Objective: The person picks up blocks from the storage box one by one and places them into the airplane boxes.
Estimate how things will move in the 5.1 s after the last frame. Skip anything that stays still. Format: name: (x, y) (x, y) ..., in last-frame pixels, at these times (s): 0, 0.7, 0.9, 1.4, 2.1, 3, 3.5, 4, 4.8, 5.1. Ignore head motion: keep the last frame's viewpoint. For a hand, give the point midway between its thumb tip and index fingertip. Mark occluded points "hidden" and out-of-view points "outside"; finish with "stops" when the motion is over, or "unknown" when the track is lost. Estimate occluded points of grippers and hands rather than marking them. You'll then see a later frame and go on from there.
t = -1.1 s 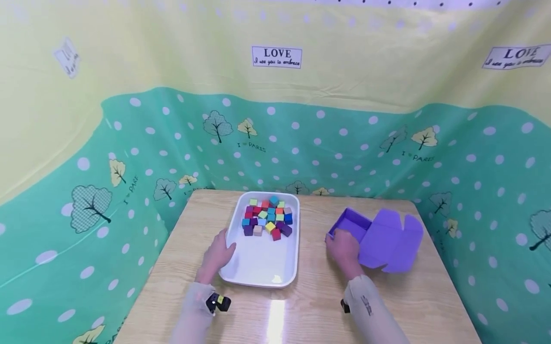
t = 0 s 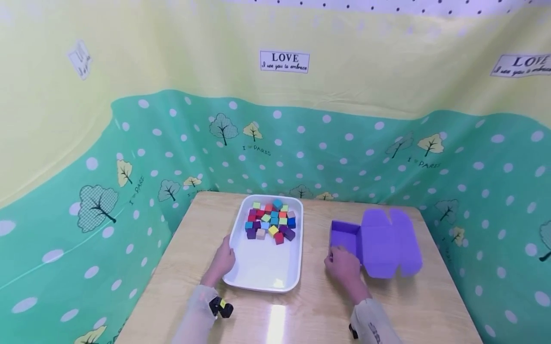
purple cardboard box: (375, 245) (366, 249) (365, 250) stops
dark purple block: (290, 235) (290, 235) (290, 235) (290, 235) hidden hidden (297, 222) (322, 234) (321, 245) (321, 245)
right hand: (328, 260) (321, 273) (320, 275) (319, 281) (284, 237) (283, 233) (296, 228) (322, 236) (321, 251) (321, 251)

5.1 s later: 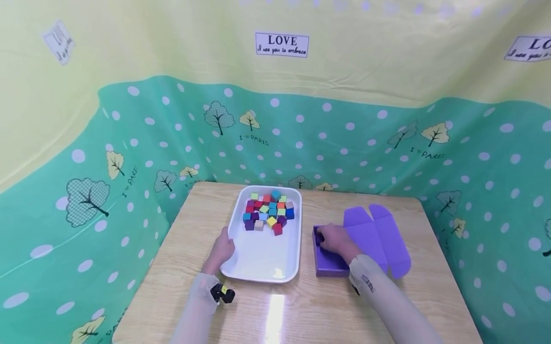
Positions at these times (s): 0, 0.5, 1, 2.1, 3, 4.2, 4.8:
red block: (277, 229) (277, 229) (277, 229) (277, 229) hidden (317, 223) (325, 235)
right hand: (319, 244) (323, 238) (320, 236) (294, 225) (268, 233) (315, 224) (325, 239)

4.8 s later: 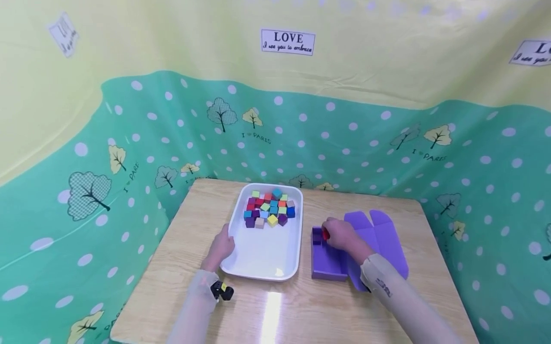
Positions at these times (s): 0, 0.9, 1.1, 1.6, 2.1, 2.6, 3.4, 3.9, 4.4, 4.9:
right hand: (325, 238) (322, 244) (324, 245) (328, 244) (321, 245) (322, 235) (287, 228) (266, 228) stops

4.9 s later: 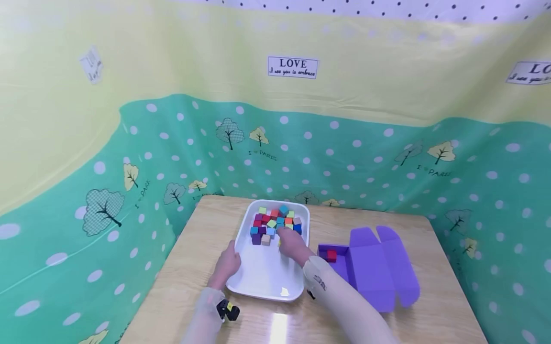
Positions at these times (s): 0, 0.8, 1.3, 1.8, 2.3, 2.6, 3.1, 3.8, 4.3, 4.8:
yellow block: hidden (329, 237) (339, 243) (341, 251) (340, 253) stops
right hand: (276, 242) (325, 240) (337, 246) (340, 253) (341, 257) (338, 259) (337, 258) (338, 251) (342, 255) (337, 249)

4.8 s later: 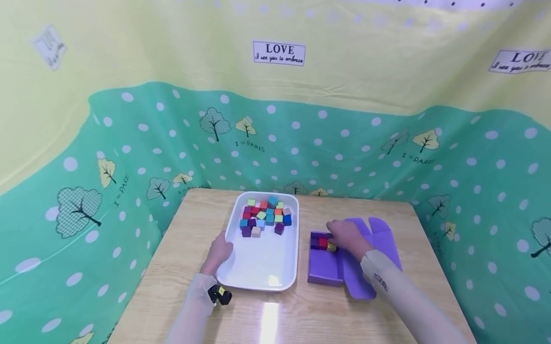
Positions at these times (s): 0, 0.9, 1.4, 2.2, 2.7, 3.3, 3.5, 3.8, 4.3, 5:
dark purple block: (279, 228) hidden hidden (316, 239) (316, 243) (315, 247) stops
right hand: (327, 239) (273, 232) (275, 228) (315, 241) (313, 247) (311, 250) (312, 252) (315, 256) (317, 259) (267, 238)

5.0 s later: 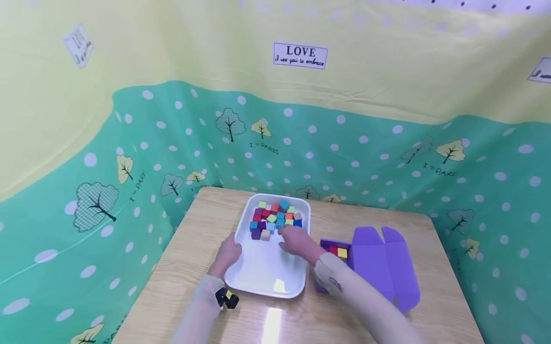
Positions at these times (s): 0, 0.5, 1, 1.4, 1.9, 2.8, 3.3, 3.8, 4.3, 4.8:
beige block: (265, 235) (271, 235) (276, 235) (281, 235) (330, 243) (334, 258) stops
right hand: (277, 242) (258, 243) (259, 245) (278, 240) (327, 245) (332, 262) (331, 264) (331, 263) (321, 255) (257, 245)

